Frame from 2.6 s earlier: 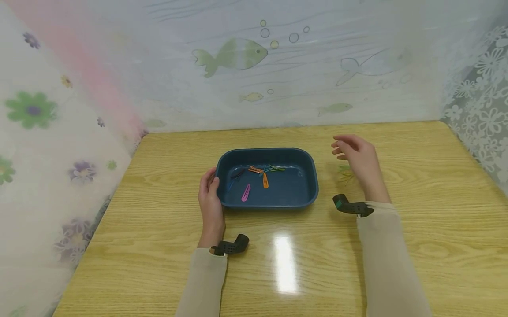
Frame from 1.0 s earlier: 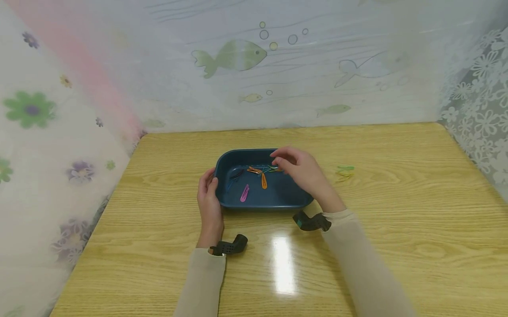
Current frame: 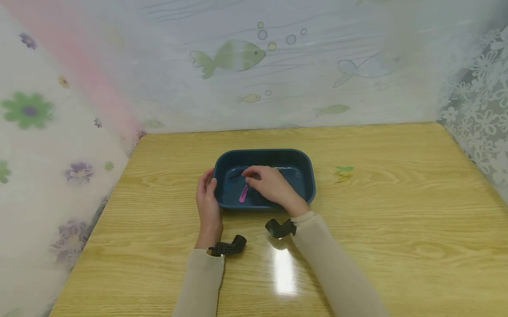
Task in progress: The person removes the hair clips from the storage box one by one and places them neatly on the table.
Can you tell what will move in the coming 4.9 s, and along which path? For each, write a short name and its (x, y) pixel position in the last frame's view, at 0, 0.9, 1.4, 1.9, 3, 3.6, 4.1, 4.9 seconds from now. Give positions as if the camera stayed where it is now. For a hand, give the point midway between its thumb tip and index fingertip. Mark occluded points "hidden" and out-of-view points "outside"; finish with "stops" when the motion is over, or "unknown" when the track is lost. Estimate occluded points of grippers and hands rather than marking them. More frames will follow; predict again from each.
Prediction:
pink hair clip: (244, 194) (244, 196) (248, 200) (246, 196) (247, 188) (253, 187) (270, 175) (302, 160)
right hand: (242, 177) (242, 191) (248, 195) (248, 191) (247, 188) (252, 188) (268, 175) (300, 155)

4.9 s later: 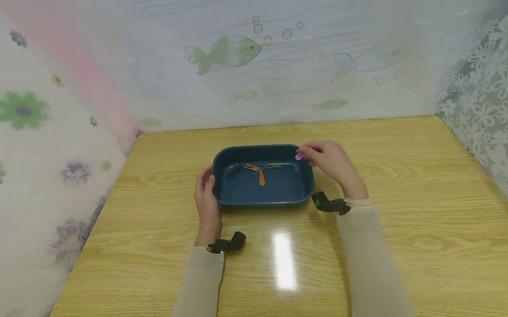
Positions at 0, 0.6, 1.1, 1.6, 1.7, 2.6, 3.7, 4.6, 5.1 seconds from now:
pink hair clip: (300, 156) (319, 147) (327, 150) (340, 152) (341, 155) (351, 159) (349, 161) stops
right hand: (297, 151) (318, 143) (327, 147) (340, 151) (341, 153) (351, 158) (350, 156) (350, 147) (333, 142)

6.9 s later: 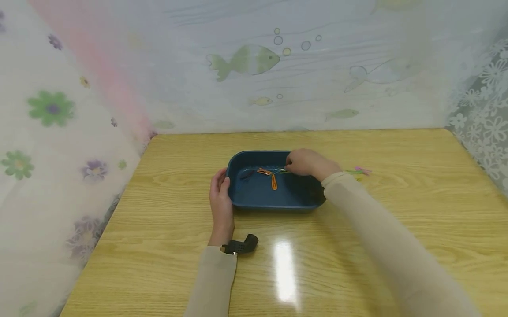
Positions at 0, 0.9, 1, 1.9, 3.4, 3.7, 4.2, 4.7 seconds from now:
yellow hair clip: (283, 170) (280, 172) (279, 172) (294, 160) (322, 168) (328, 168) (336, 164) (352, 160)
right hand: (283, 170) (284, 178) (283, 175) (293, 157) (320, 170) (326, 170) (332, 166) (347, 161)

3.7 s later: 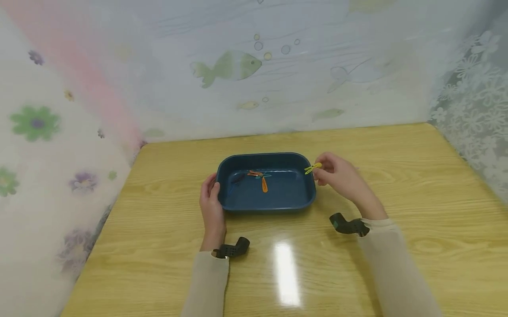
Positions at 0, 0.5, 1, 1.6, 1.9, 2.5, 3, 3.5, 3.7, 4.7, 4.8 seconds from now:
yellow hair clip: (314, 167) (321, 163) (336, 158) (342, 159) (349, 158) (356, 165) (355, 170) (353, 172) (353, 173) (359, 174) (359, 174)
right hand: (312, 169) (318, 165) (332, 159) (339, 159) (344, 159) (352, 165) (354, 169) (356, 170) (356, 171) (358, 177) (358, 177)

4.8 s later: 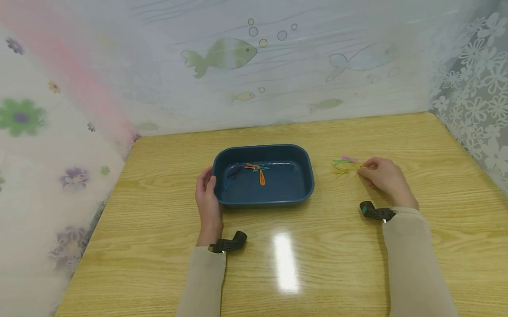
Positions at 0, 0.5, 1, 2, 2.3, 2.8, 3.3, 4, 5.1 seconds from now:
right hand: (358, 169) (358, 168) (359, 155) (339, 152) (329, 155) (311, 159) (303, 160) (288, 155) (260, 163)

